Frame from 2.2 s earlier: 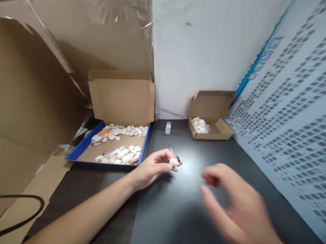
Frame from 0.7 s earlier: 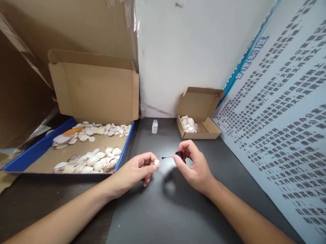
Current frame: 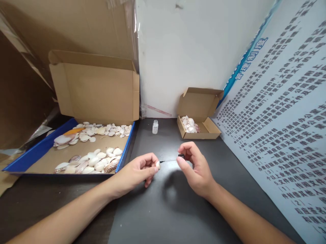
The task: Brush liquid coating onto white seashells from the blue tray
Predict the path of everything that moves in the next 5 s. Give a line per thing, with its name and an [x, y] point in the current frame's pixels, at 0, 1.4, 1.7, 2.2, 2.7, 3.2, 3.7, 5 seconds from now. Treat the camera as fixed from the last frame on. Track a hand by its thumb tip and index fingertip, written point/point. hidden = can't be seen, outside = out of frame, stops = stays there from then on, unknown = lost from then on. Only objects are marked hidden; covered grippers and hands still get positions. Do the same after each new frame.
left hand: [164, 167]/[156, 169] [163, 168]/[156, 170] [162, 167]/[155, 170] [162, 163]/[155, 167] [158, 163]/[153, 168] [158, 162]/[155, 166] [159, 163]/[155, 167] [162, 168]/[156, 170]

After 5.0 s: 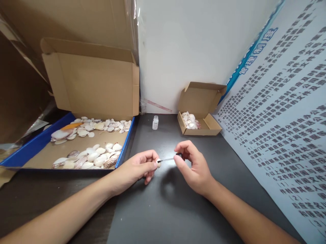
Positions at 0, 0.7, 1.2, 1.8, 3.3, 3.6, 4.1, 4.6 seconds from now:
small white seashell: [158, 163] [158, 163] [159, 161] [159, 162] [156, 159] [155, 159] [154, 158] [154, 157]
left hand: [163, 164]/[157, 165] [163, 163]/[156, 166] [163, 162]/[158, 165] [163, 161]/[158, 165] [160, 158]/[154, 163] stops

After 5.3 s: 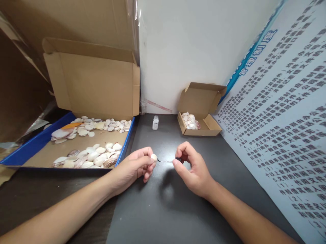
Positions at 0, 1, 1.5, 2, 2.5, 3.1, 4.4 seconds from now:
right hand: [174, 161]/[179, 160] [175, 157]/[181, 158] [175, 158]/[180, 157] [177, 155]/[179, 158] [176, 153]/[179, 156] [174, 156]/[178, 156] [172, 156]/[176, 157]

